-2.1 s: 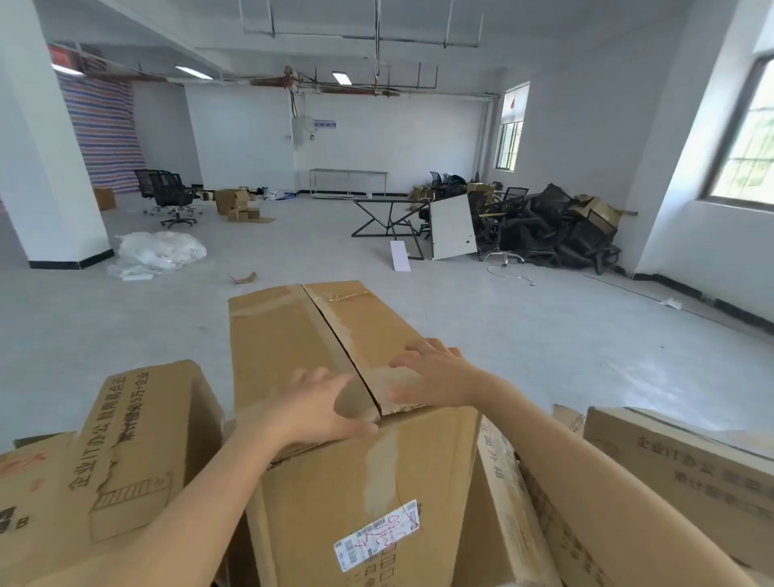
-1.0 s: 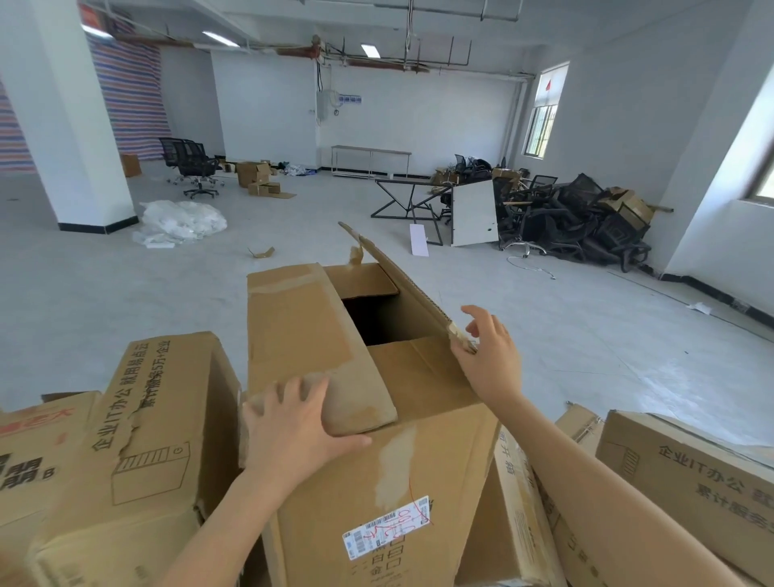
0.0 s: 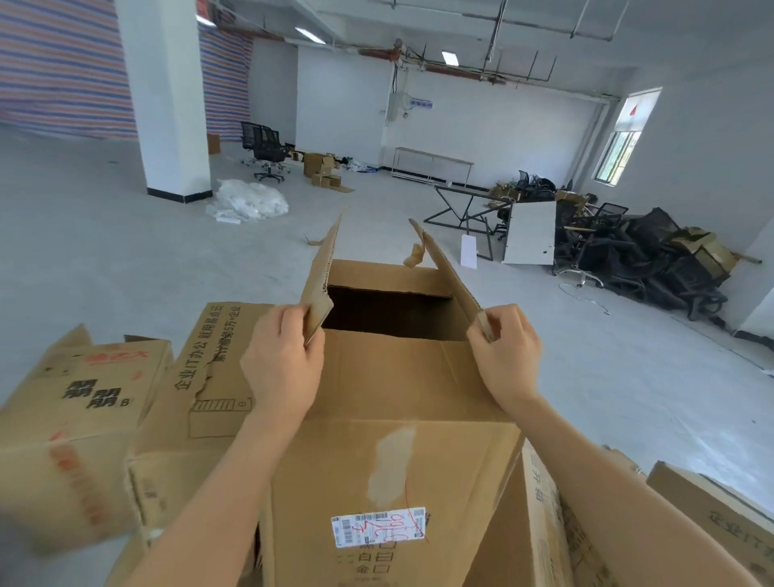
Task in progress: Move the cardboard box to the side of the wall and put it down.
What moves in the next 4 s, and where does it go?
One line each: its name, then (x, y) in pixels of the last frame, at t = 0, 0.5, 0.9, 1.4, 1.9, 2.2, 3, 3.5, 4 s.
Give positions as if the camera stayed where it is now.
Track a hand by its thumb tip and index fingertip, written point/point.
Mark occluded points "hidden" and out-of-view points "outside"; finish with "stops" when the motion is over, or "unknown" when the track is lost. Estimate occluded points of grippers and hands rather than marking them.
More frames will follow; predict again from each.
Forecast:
large cardboard box with white shipping label: (389, 424) (521, 518) outside hidden hidden hidden hidden hidden hidden
left hand: (310, 320)/(304, 315) (413, 413)/(406, 400) outside/(476, 562) unknown
right hand: (479, 325)/(483, 326) (554, 373)/(557, 380) (716, 438)/(728, 446) unknown

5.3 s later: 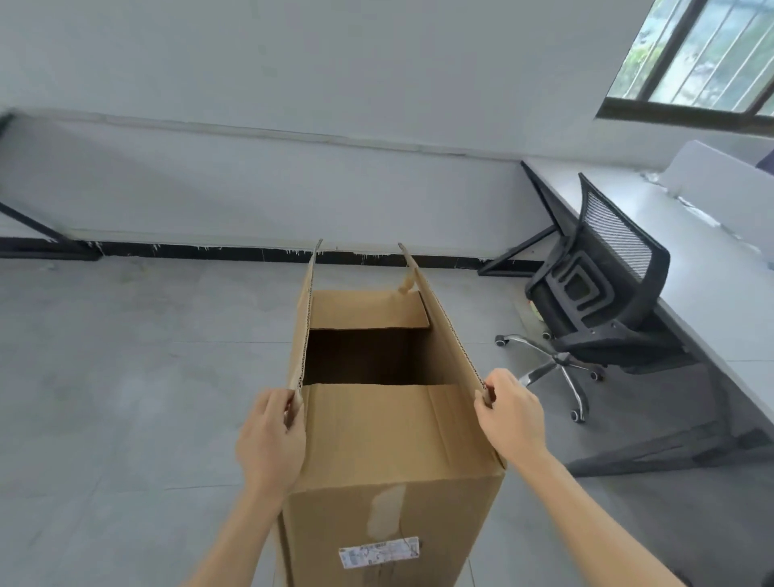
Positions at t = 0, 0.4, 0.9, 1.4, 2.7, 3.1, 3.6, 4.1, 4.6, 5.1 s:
large cardboard box with white shipping label: (385, 454) (456, 296) (456, 210) (455, 189) (484, 172) (473, 175) (473, 183) (485, 203) (484, 194) (481, 200)
left hand: (290, 405)/(293, 412) (364, 275)/(366, 278) (393, 222)/(393, 223) (415, 201)/(416, 201) (499, 212)/(491, 204) (450, 210)/(463, 190) (479, 218)/(476, 198) (462, 233)/(474, 212) (467, 206)/(457, 202) (441, 215)/(421, 214)
right hand: (483, 403)/(491, 397) (500, 292)/(508, 284) (492, 234)/(494, 222) (489, 200)/(487, 200) (508, 160)/(504, 159) (509, 167)/(504, 167) (493, 184)/(493, 181) (494, 212)/(490, 209) (484, 209)/(488, 207) (471, 211)/(469, 204)

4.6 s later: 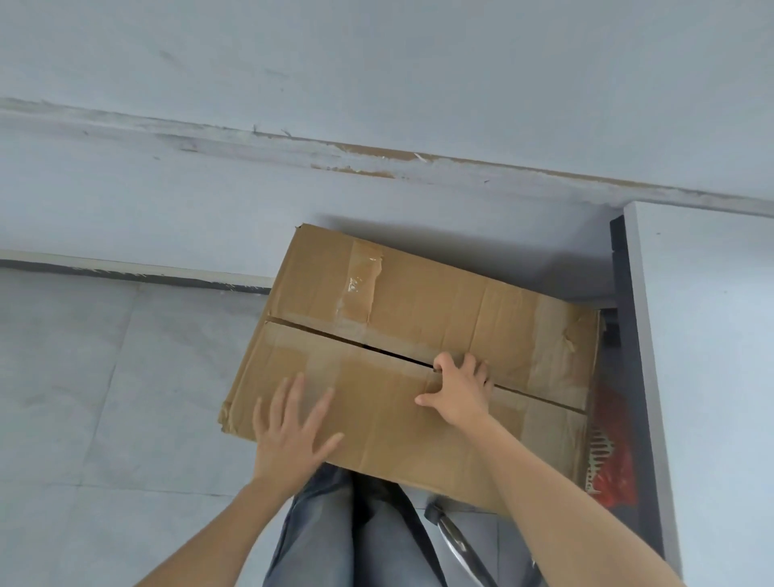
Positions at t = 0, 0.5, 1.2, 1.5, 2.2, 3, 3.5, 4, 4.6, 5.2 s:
large cardboard box with white shipping label: (417, 369) (405, 377) (394, 366) (380, 391) (105, 471) hidden hidden hidden hidden hidden
left hand: (340, 419)/(326, 371) (270, 405)/(211, 390) (272, 405)/(214, 379) (243, 419)/(200, 386) outside unknown
right hand: (418, 391)/(436, 371) (369, 403)/(384, 342) (424, 402)/(435, 347) (425, 387)/(436, 328) outside outside unknown

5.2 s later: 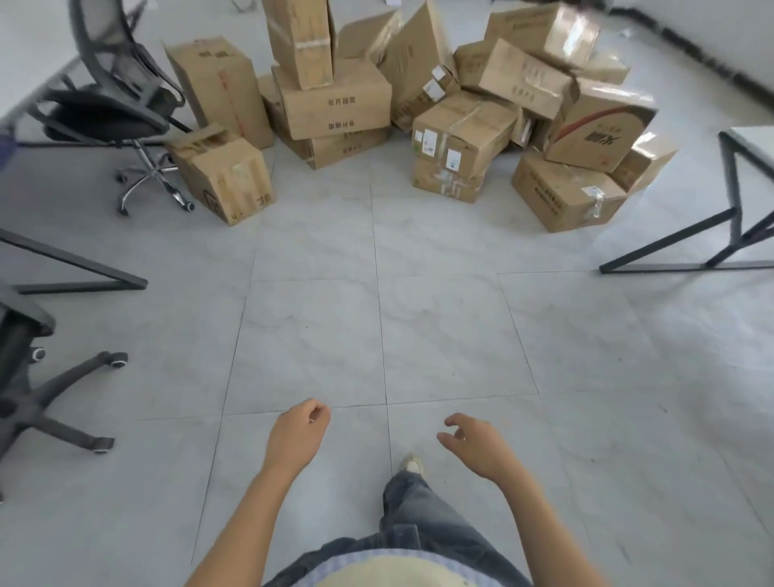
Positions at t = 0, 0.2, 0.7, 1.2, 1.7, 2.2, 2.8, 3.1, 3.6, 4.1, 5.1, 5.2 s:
narrow cardboard box with computer tower print: (299, 36) (299, 36) (299, 36) (299, 36) (299, 36) (299, 36) (299, 36) (299, 36) (299, 35) (311, 45) (317, 54) (316, 53)
left hand: (326, 408)/(328, 421) (372, 303)/(377, 311) (370, 187)/(377, 189) (395, 130)/(397, 134) (391, 83)/(397, 83) (350, 52)/(354, 56) (322, 30)/(327, 29) (314, 23)/(319, 21) outside outside outside outside
right hand: (439, 428)/(444, 418) (467, 309)/(469, 305) (451, 191)/(455, 189) (451, 137)/(454, 140) (436, 86)/(435, 92) (403, 55)/(402, 60) (361, 31)/(360, 37) (343, 17)/(341, 24) outside/(321, 4) outside outside outside

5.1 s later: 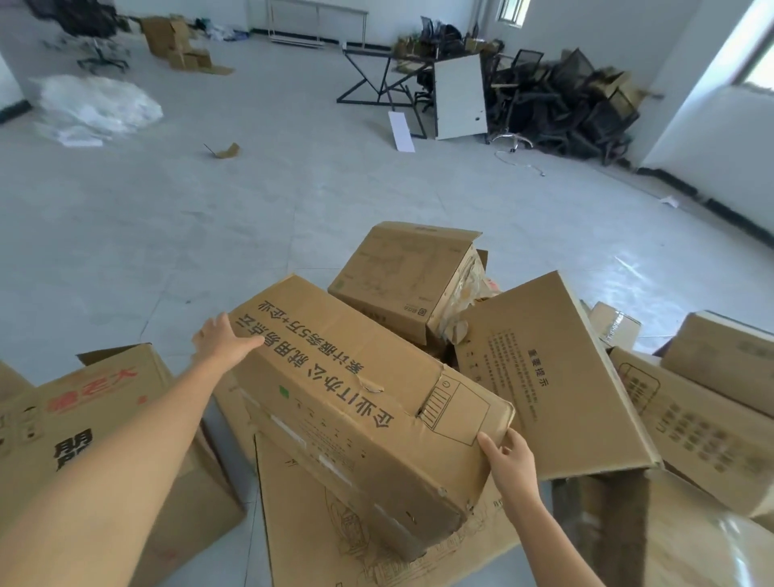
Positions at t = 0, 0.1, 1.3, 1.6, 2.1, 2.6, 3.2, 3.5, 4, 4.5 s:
narrow cardboard box with computer tower print: (363, 405) (361, 405) (337, 451) (289, 496) outside outside hidden hidden hidden hidden
left hand: (267, 336)/(229, 323) (259, 336)/(228, 327) (164, 511)/(154, 511) outside unknown
right hand: (481, 431)/(492, 424) (479, 433)/(489, 425) (456, 379)/(459, 376) (403, 379)/(404, 367) outside outside unknown

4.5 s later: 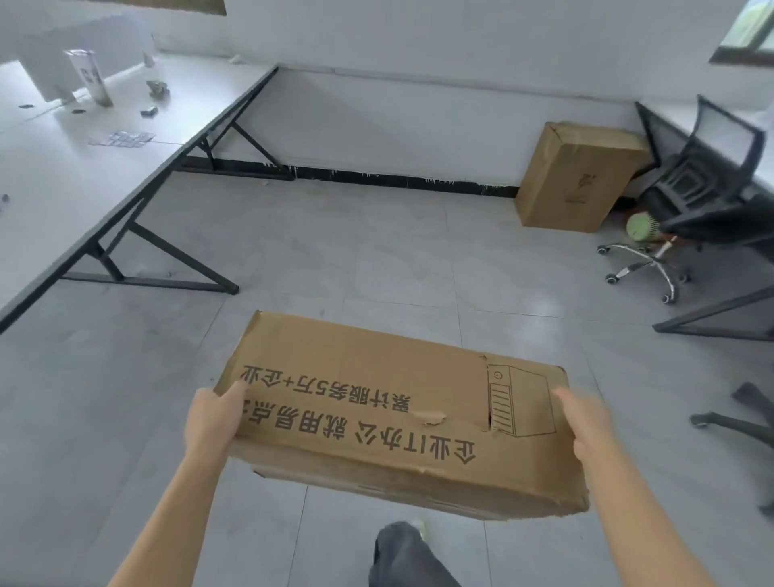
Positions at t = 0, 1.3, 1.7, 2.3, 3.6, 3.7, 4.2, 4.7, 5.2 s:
narrow cardboard box with computer tower print: (402, 414) (434, 171) (479, 158) (496, 129) (507, 131) (504, 138) (502, 151) (504, 146) (519, 113)
left hand: (241, 381)/(231, 397) (364, 151)/(359, 165) (420, 135)/(419, 139) (444, 122)/(445, 126) (474, 126)/(472, 130) (472, 134)/(470, 136) (473, 152)/(471, 155) (479, 151)/(472, 153) (500, 108)/(498, 110)
right hand: (553, 392)/(563, 402) (513, 169)/(512, 168) (548, 150)/(547, 158) (549, 120)/(549, 127) (535, 135)/(539, 141) (532, 141)/(536, 146) (526, 150)/(530, 150) (521, 153)/(523, 151) (540, 116)/(542, 118)

